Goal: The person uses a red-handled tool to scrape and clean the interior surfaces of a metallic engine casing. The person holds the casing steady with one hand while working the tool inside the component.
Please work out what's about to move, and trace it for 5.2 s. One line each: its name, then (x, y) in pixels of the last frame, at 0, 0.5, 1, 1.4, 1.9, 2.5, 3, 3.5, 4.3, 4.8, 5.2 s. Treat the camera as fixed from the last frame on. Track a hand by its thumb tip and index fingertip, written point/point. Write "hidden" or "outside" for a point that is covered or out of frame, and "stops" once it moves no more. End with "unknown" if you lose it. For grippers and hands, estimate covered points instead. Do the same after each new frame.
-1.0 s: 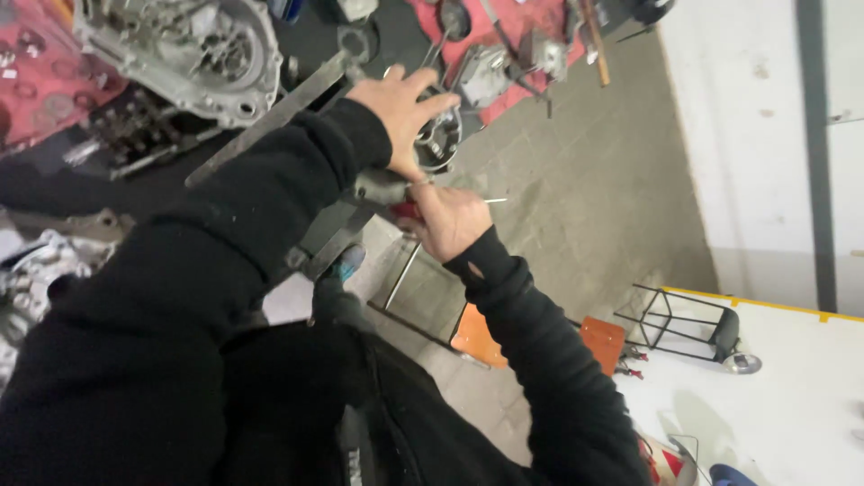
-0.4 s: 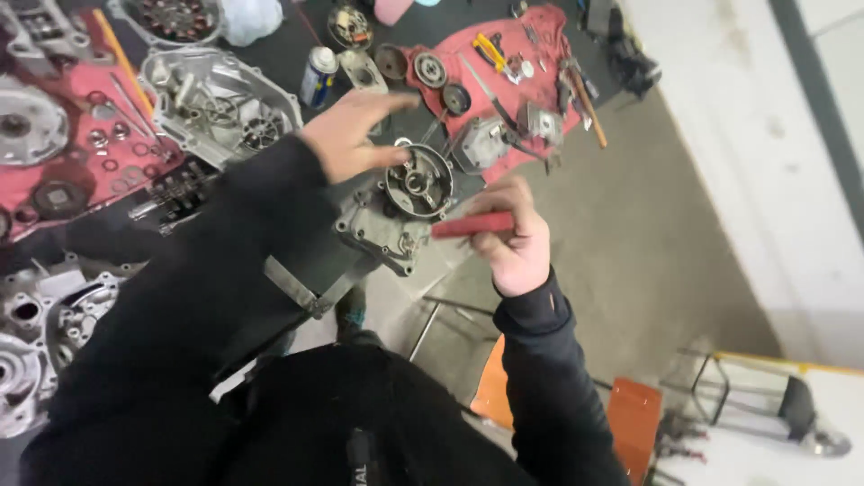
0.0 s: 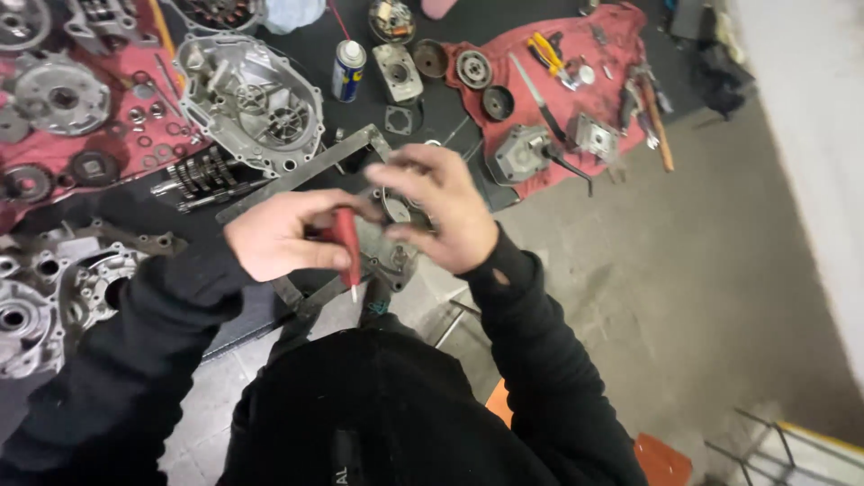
red-handled scraper tool: (347, 246) (293, 240) (288, 252) (289, 251) (292, 249) (295, 244) (314, 213) (313, 222) (291, 233) (300, 215) (317, 228)
left hand: (348, 260)/(370, 222) (320, 243)/(296, 232) (313, 242)/(275, 243) (318, 239)/(284, 242) (316, 238)/(285, 246) (327, 251)/(294, 243) (342, 218)/(311, 205) (352, 211)/(324, 205) (362, 212)/(339, 212) (364, 215)/(341, 211) (347, 230)/(319, 219)
right hand: (386, 238)/(379, 177) (361, 255)/(357, 218) (345, 269)/(341, 213) (349, 273)/(336, 224) (350, 269)/(334, 222) (357, 280)/(333, 205) (371, 297)/(359, 196) (368, 288)/(364, 191) (347, 278)/(364, 188) (353, 281)/(363, 200) (355, 279)/(363, 200)

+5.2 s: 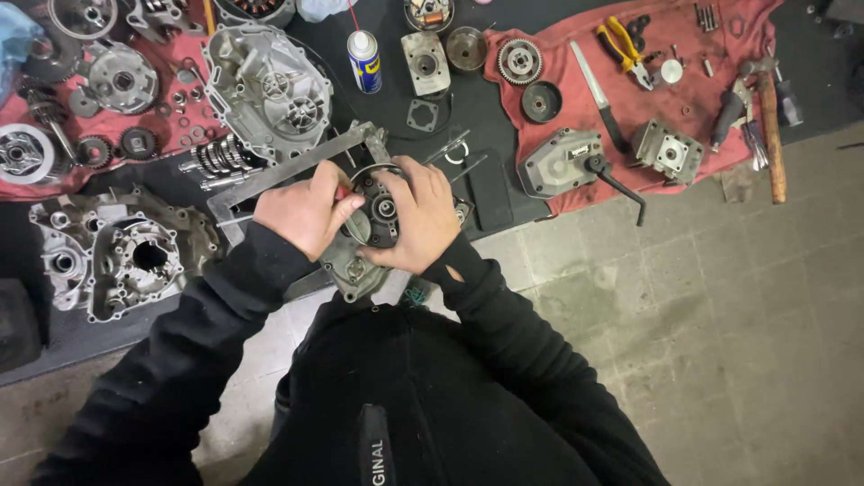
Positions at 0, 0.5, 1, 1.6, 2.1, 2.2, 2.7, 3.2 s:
red-handled scraper tool: (333, 194) (305, 191) (298, 190) (291, 170) (287, 136) (328, 124) (346, 150) (343, 110)
left hand: (363, 201)/(337, 186) (371, 200)/(350, 190) (368, 189)/(341, 193) (369, 195)/(347, 189) (379, 167)/(348, 145) (395, 150)/(371, 129) (413, 169)/(389, 147) (401, 168)/(385, 146)
right hand: (365, 253)/(380, 171) (367, 250)/(379, 177) (367, 248)/(386, 175) (366, 247)/(387, 184) (369, 256)/(421, 152) (364, 251)/(425, 156) (360, 245)/(423, 156) (361, 246)/(418, 157)

